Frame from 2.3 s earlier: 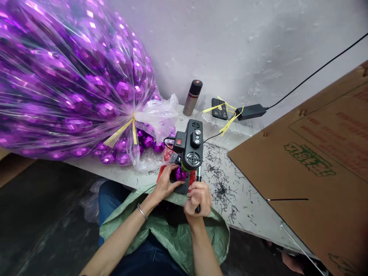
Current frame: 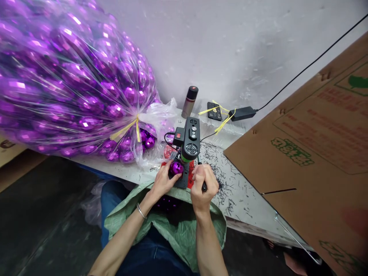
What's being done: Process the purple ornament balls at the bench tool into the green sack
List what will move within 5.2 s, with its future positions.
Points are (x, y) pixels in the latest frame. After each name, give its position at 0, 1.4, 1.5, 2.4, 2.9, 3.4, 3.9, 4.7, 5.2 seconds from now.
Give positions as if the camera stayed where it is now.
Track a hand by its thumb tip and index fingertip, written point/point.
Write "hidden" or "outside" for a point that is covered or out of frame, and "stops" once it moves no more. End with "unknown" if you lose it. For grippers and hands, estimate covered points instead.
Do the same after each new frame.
black drill press lever handle: (204, 184) (195, 190) (195, 190) (206, 184) (200, 186) (200, 185) (201, 187) (200, 187) (196, 190)
purple faceted ornament ball: (177, 169) (180, 166) (180, 165) (173, 178) (160, 203) hidden hidden hidden hidden
purple faceted ornament ball: hidden hidden hidden hidden (147, 136) (164, 165) (179, 168) stops
left hand: (180, 173)/(174, 161) (182, 174)/(179, 163) (182, 174)/(179, 163) (180, 187)/(174, 168) (155, 146)/(155, 137) (168, 166)/(165, 157) (181, 174)/(178, 162) stops
right hand: (199, 169)/(193, 180) (194, 181)/(187, 186) (193, 182)/(187, 187) (200, 169)/(194, 181) (196, 175)/(189, 185) (197, 174)/(190, 184) (197, 175)/(190, 183) (196, 177)/(189, 183) (194, 183)/(187, 187)

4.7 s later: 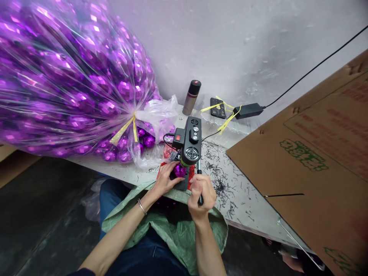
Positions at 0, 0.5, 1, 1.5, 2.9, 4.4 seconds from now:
black drill press lever handle: (200, 195) (196, 196) (192, 196) (200, 195) (208, 189) (194, 195)
purple faceted ornament ball: (181, 171) (180, 171) (181, 172) (175, 188) hidden hidden
purple faceted ornament ball: hidden hidden hidden hidden (172, 166) (181, 170)
left hand: (182, 176)/(179, 162) (183, 177)/(179, 163) (183, 176)/(179, 162) (173, 189)/(168, 170) (174, 169)/(171, 161) (182, 175)/(179, 163)
right hand: (196, 183)/(188, 190) (193, 188)/(186, 192) (191, 189)/(184, 193) (197, 180)/(189, 190) (201, 172)/(195, 185) (194, 188)/(186, 191)

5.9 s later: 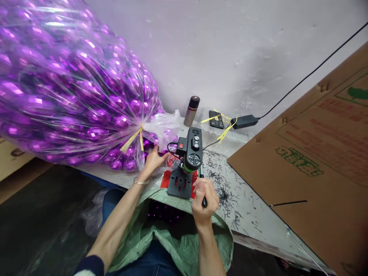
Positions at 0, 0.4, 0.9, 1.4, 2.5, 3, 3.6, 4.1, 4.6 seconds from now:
black drill press lever handle: (204, 197) (209, 194) (206, 197) (200, 201) (210, 196) (202, 199) (202, 199) (210, 191) (207, 196)
purple faceted ornament ball: (161, 151) (176, 174) (184, 178) (184, 178) (181, 179) (174, 229) hidden hidden hidden
purple faceted ornament ball: hidden (155, 152) (155, 152) (155, 152) (155, 152) (155, 152) (162, 157) (172, 175) (180, 177)
left hand: (168, 154)/(163, 148) (178, 179)/(173, 170) (185, 184)/(180, 172) (185, 184)/(178, 173) (186, 185)/(179, 172) (166, 175)/(161, 161) (164, 160)/(160, 153) (172, 174)/(169, 167) (183, 183)/(179, 170)
right hand: (201, 185)/(193, 195) (204, 179)/(196, 190) (202, 183)/(195, 193) (197, 191)/(191, 196) (202, 183)/(195, 193) (199, 186)/(192, 196) (198, 186)/(192, 196) (204, 176)/(197, 189) (202, 181)/(195, 190)

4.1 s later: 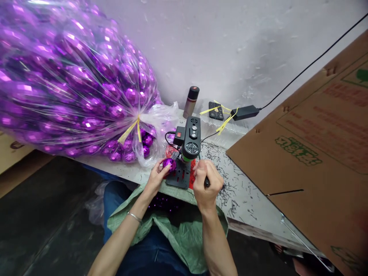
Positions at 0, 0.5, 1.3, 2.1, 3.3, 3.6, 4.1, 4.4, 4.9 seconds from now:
black drill press lever handle: (206, 179) (203, 184) (196, 189) (209, 182) (199, 187) stops
purple faceted ornament ball: (169, 165) (177, 168) (180, 167) (178, 169) hidden hidden hidden hidden hidden
purple faceted ornament ball: hidden hidden hidden hidden (152, 148) (158, 161) (178, 169) (180, 171) (182, 169)
left hand: (170, 165)/(168, 159) (181, 174)/(177, 162) (182, 175)/(180, 162) (184, 177)/(180, 163) (155, 150)/(150, 142) (157, 158)/(161, 156) (181, 174)/(178, 162) (182, 176)/(181, 162) (186, 176)/(182, 162)
right hand: (200, 164)/(194, 177) (199, 170)/(191, 179) (195, 180)/(188, 185) (203, 169)/(195, 180) (195, 176)/(189, 186) stops

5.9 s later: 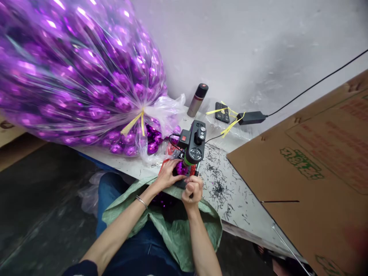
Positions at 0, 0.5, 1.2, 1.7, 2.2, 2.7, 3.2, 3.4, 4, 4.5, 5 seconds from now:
black drill press lever handle: (191, 191) (210, 185) (200, 185) (210, 179) (207, 183) (206, 189) (196, 194) (197, 193) (196, 189) (213, 179) (207, 185)
purple faceted ornament ball: (182, 169) (173, 176) hidden hidden hidden hidden hidden hidden hidden hidden hidden
purple faceted ornament ball: hidden hidden (155, 140) (168, 164) (179, 167) (182, 167) (182, 167) (182, 167) (181, 167) (181, 168) (162, 211)
left hand: (184, 175)/(182, 161) (177, 187)/(172, 169) (155, 151)/(160, 142) (165, 161)/(169, 160) (181, 172)/(177, 160) (184, 172)/(182, 160) (183, 173)/(182, 160) (184, 173)/(181, 161) (183, 172)/(182, 160) (184, 173)/(182, 160) (167, 192)/(167, 176)
right hand: (193, 185)/(186, 188) (204, 173)/(197, 183) (198, 178)/(191, 186) (207, 167)/(200, 180) (205, 171)/(197, 180) (203, 174)/(196, 182) (198, 182)/(190, 187) (197, 183)/(189, 188) (197, 185)/(189, 188) (207, 172)/(197, 182) (203, 175)/(195, 186)

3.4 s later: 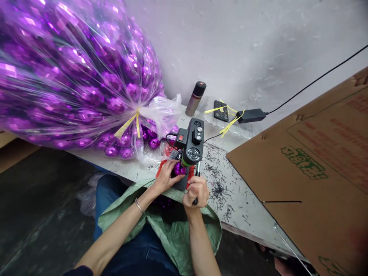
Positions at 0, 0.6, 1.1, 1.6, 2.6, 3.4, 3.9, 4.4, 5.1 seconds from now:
black drill press lever handle: (195, 195) (195, 191) (212, 181) (205, 187) (191, 133) stops
purple faceted ornament ball: (180, 169) (179, 169) (179, 170) (159, 216) (169, 208) hidden hidden hidden hidden
purple faceted ornament ball: hidden hidden hidden hidden hidden (156, 140) (152, 152) (174, 166) (177, 169)
left hand: (183, 175)/(180, 162) (181, 173)/(180, 162) (183, 175)/(180, 162) (165, 195)/(165, 178) (169, 208)/(175, 202) (157, 147)/(159, 137) (153, 149)/(154, 148) (179, 171)/(174, 158) (179, 177)/(178, 162)
right hand: (194, 187)/(187, 192) (194, 189)/(186, 192) (204, 176)/(194, 187) (200, 179)/(191, 191) (164, 217)/(175, 198) unknown

